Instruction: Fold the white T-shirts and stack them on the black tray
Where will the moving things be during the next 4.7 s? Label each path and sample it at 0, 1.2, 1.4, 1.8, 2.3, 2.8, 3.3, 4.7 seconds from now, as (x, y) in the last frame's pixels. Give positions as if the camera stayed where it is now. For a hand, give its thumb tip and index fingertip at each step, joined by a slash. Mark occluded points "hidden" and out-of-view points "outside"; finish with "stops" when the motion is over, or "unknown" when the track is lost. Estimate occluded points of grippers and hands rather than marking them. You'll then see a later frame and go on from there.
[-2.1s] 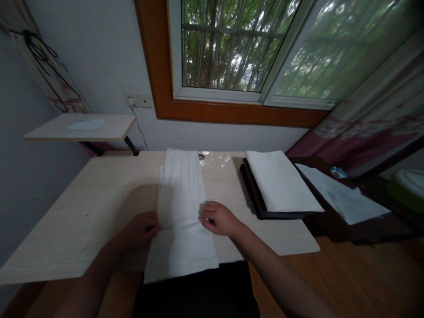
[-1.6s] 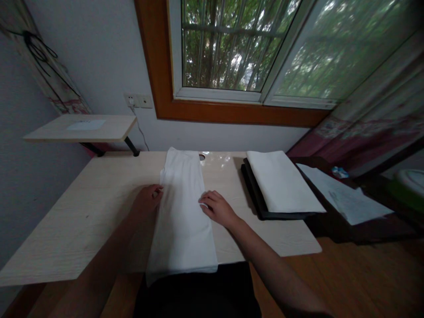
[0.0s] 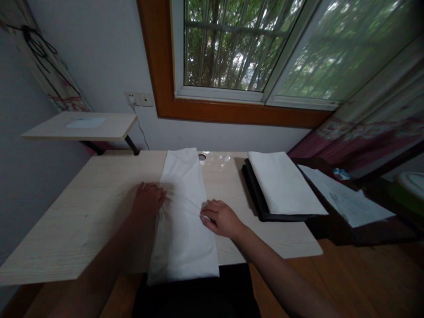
left hand: (165, 194)/(165, 194) (170, 192)/(169, 181) (169, 192)/(170, 181) (167, 192)/(169, 181) (166, 195)/(170, 186) (176, 191)/(180, 183) (176, 178)/(176, 169) (176, 178)/(176, 168)
right hand: (203, 220)/(201, 218) (201, 195)/(200, 183) (186, 188)/(185, 177) (180, 180)/(182, 169) (195, 179)/(196, 169) unknown

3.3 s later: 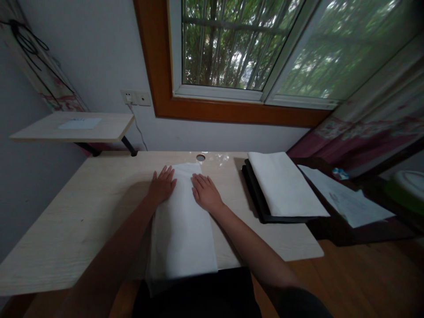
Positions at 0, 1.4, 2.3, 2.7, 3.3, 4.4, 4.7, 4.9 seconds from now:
white T-shirt: (184, 222) (184, 221) (181, 220) (180, 218) (182, 217) (183, 214) stops
left hand: (175, 180)/(175, 170) (175, 180)/(175, 170) (173, 175)/(173, 165) (171, 171)/(170, 163) (165, 195)/(170, 187) (164, 197)/(168, 185) (166, 187)/(170, 178) (167, 182)/(170, 174)
right hand: (194, 189)/(191, 179) (199, 175)/(197, 168) (198, 194)/(192, 187) (195, 189)/(190, 181) (196, 189)/(191, 181) (201, 188)/(197, 184) (201, 181)/(197, 176) (202, 177)/(199, 172)

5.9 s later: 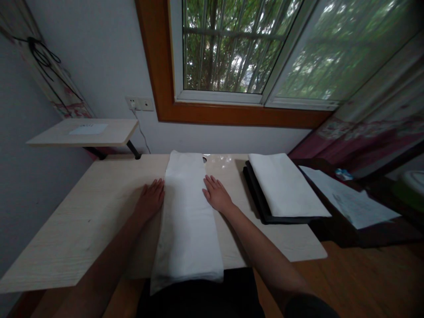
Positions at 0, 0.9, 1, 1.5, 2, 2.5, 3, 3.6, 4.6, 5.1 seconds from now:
white T-shirt: (187, 216) (187, 216) (187, 216) (187, 213) (186, 205) stops
left hand: (163, 193)/(165, 183) (162, 209)/(165, 205) (167, 212)/(173, 205) (174, 212)/(179, 199) (178, 199)/(183, 189) (166, 215)/(172, 203) (158, 226)/(167, 215) (162, 229)/(174, 223) (153, 206)/(156, 217) (164, 214)/(156, 195)
right hand: (204, 190)/(203, 180) (207, 192)/(203, 184) (207, 192)/(202, 184) (203, 199)/(198, 190) (197, 187)/(194, 177) (203, 203)/(201, 192) (214, 215)/(208, 204) (209, 236)/(203, 231) (214, 199)/(214, 208) (207, 217)/(206, 201)

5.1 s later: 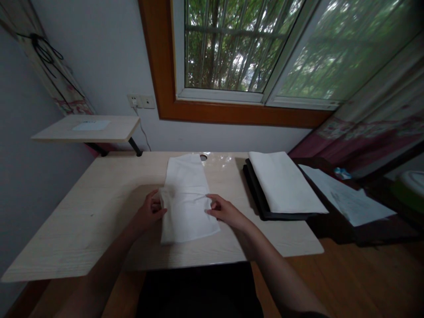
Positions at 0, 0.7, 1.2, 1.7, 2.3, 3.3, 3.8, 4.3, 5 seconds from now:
white T-shirt: (187, 200) (189, 212) (190, 207) (189, 220) (191, 222) (188, 207) (188, 209) (187, 208) (188, 205)
left hand: (166, 209)/(157, 191) (170, 207)/(168, 192) (167, 194)/(159, 180) (170, 208)/(164, 190) (166, 196)/(163, 181) (168, 181)/(157, 164) (167, 182)/(161, 167) (170, 179)/(167, 167) (170, 179)/(173, 170)
right hand: (208, 212)/(206, 198) (206, 208)/(203, 207) (213, 195)/(209, 193) (209, 213)/(204, 204) (217, 192)/(211, 193) (209, 181)/(205, 177) (208, 183)/(203, 175) (203, 181)/(201, 175) (202, 179)/(202, 168)

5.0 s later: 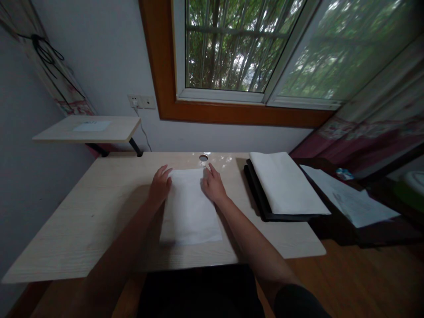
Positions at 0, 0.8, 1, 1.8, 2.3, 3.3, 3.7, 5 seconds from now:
left hand: (171, 179)/(174, 170) (175, 202)/(181, 188) (186, 212)/(189, 197) (153, 235)/(166, 221) (160, 252)/(172, 242) (161, 240)/(172, 234) (159, 238)/(169, 232) (169, 196)/(160, 180)
right hand: (203, 179)/(203, 168) (203, 196)/(200, 184) (192, 208)/(190, 193) (223, 225)/(215, 216) (220, 246)/(217, 237) (219, 236)/(216, 231) (220, 230)/(215, 230) unknown

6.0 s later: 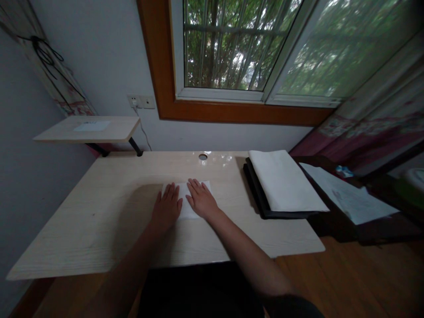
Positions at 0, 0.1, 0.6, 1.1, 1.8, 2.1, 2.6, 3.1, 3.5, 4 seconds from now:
left hand: (181, 200)/(181, 188) (180, 201)/(179, 188) (170, 196)/(170, 186) (178, 197)/(177, 186) (168, 215)/(171, 201) (174, 220)/(178, 205) (163, 216)/(170, 203) (161, 215)/(168, 205) (160, 206)/(159, 193) (168, 193)/(171, 185)
right hand: (187, 197)/(187, 184) (191, 194)/(191, 182) (207, 190)/(206, 177) (191, 200)/(193, 186) (206, 211)/(201, 202) (205, 220)/(202, 209) (212, 210)/(206, 206) (209, 209)/(205, 205) (218, 193)/(217, 189) (212, 186)/(210, 179)

